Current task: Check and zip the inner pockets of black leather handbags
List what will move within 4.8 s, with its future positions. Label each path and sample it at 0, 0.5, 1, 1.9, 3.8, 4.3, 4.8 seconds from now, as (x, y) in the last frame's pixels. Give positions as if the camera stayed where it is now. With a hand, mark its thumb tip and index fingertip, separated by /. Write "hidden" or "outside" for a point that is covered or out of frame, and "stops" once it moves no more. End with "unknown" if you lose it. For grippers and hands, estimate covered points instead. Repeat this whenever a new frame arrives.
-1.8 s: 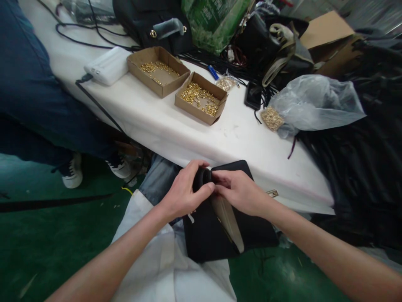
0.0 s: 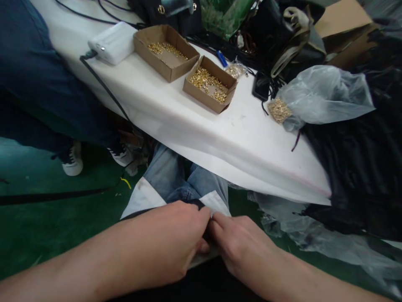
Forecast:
black leather handbag with gold clasp: (192, 264) (193, 253) (191, 242) (190, 254) (181, 246) (181, 249) (179, 251)
left hand: (198, 244)/(199, 248) (194, 211)/(191, 213) (205, 224)/(212, 219) (210, 213)/(208, 213) unknown
right hand: (224, 237)/(212, 241) (227, 218)/(214, 222) (226, 215)/(217, 219) (223, 207)/(213, 206) (215, 213)/(210, 219) (220, 215)/(209, 215) (218, 222)/(210, 225)

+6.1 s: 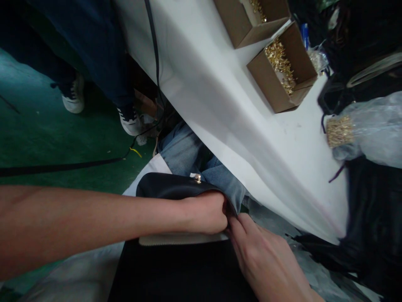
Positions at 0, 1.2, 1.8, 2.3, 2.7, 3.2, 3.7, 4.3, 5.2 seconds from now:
black leather handbag with gold clasp: (187, 243) (193, 249) (192, 247) (195, 244) (195, 241) (191, 245) (190, 250) (190, 251) (190, 248)
left hand: (224, 216)/(224, 217) (225, 238)/(223, 242) (229, 238)/(222, 245) (233, 238)/(226, 245) (230, 244)/(220, 250) (232, 262)/(222, 253) (230, 251)/(220, 249) (235, 251)/(230, 245) (232, 242)/(222, 245)
right hand: (243, 234)/(227, 228) (245, 238)/(240, 247) (257, 249)/(248, 258) (250, 239)/(253, 254) (251, 249)/(250, 259) (263, 272)/(253, 275) (245, 245)/(243, 257) (252, 242)/(243, 245) (258, 243)/(258, 260)

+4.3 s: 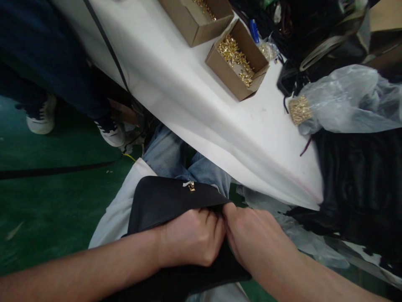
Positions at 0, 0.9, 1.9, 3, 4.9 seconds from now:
black leather handbag with gold clasp: (181, 243) (180, 240) (182, 235) (181, 233) (190, 242)
left hand: (221, 233)/(217, 228) (219, 226)/(210, 231) (209, 219)/(211, 226) (208, 224)/(210, 230) (207, 226)/(212, 228)
right hand: (237, 221)/(230, 226) (241, 220)/(243, 235) (234, 217)/(231, 225) (229, 232)/(230, 236) (236, 213)/(233, 218)

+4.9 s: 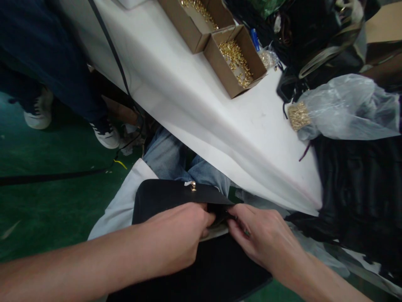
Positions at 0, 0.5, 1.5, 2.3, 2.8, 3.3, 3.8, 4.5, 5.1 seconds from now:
black leather handbag with gold clasp: (188, 245) (184, 237) (186, 241) (196, 206) (190, 196) (183, 176) (180, 185) (183, 220) (188, 224)
left hand: (205, 229)/(211, 231) (213, 213)/(219, 215) unknown
right hand: (235, 216)/(232, 221) (231, 217)/(234, 228) (232, 219)/(229, 228) (242, 213)/(244, 228) (238, 213)/(241, 224) (216, 220)/(216, 240) (209, 195)/(213, 203) (183, 211)/(177, 211) (180, 219)/(183, 217)

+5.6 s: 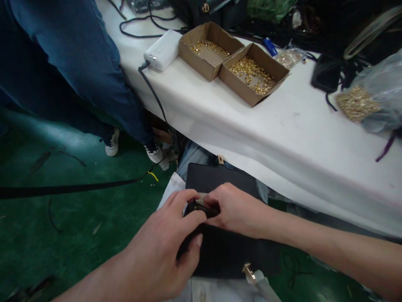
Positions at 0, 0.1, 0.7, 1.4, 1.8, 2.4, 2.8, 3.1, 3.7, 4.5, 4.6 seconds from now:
black leather handbag with gold clasp: (226, 228) (226, 228) (222, 227) (220, 229) (217, 229) (219, 230) (222, 231) (222, 231) (221, 229) (223, 233) (224, 235)
left hand: (191, 235)/(207, 229) (194, 235)/(203, 232) (185, 226)/(181, 237) (180, 226)/(179, 230) (182, 218)/(185, 207) (183, 204)/(182, 193) (184, 204)/(181, 220) (188, 204)/(187, 212) (193, 206)/(192, 211) (198, 204)/(195, 213) (199, 205)/(197, 214)
right hand: (206, 222)/(214, 223) (205, 225)/(212, 223) (192, 222)/(199, 212) (196, 221)/(191, 222) (195, 220)/(192, 220) (190, 211)/(188, 211) (192, 210)/(189, 209) (199, 208)/(194, 209) (193, 205)/(204, 213) (202, 217)/(204, 206) (203, 219)/(205, 208)

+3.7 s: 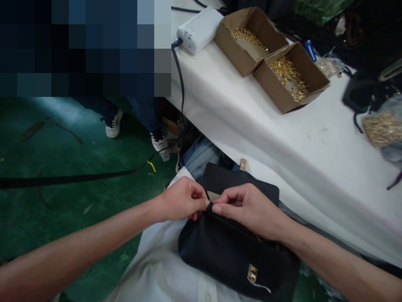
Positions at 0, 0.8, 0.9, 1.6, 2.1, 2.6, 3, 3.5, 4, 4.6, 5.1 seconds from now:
black leather handbag with gold clasp: (239, 237) (240, 241) (241, 244) (254, 250) (254, 249) (251, 224) (266, 218) (260, 231) (336, 253) (282, 243) (290, 240)
left hand: (208, 208)/(206, 212) (213, 207)/(208, 214) (215, 208)/(211, 216) (223, 221)/(228, 228) (220, 221)/(227, 225) (236, 200)/(239, 200) (235, 212)/(251, 188) (220, 203)/(242, 195) (298, 192)/(344, 179) (306, 215)/(294, 186) (280, 195)/(282, 184)
right hand: (212, 207)/(219, 217) (217, 221)/(219, 209) (219, 223)/(221, 211) (230, 228)/(231, 212) (232, 232)/(230, 214) (245, 211)/(249, 205) (244, 203)/(246, 189) (242, 212)/(234, 191) (330, 217)/(339, 195) (286, 190)/(283, 188) (281, 198)/(266, 194)

